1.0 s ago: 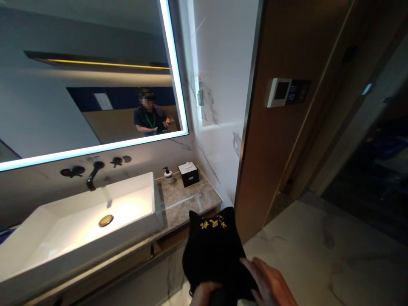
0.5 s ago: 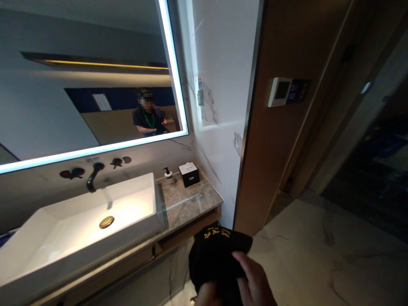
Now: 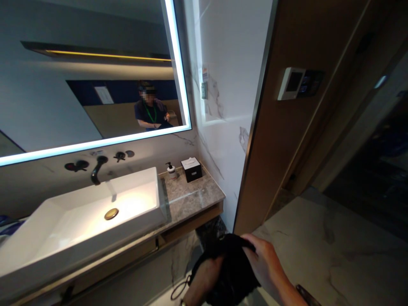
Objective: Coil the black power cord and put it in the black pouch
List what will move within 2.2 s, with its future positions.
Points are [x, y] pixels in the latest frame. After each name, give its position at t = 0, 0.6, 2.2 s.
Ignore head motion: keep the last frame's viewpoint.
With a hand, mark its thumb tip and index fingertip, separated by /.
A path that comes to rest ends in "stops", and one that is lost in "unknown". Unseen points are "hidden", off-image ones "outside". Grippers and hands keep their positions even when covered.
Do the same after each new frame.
black drawstring pouch with gold lettering: [229, 268] [233, 280] [257, 272]
left hand: [227, 251]/[230, 257] [218, 302]/[217, 275] [263, 292]/[269, 296]
right hand: [247, 247]/[238, 243] [247, 260]/[246, 266] [255, 246]/[253, 255]

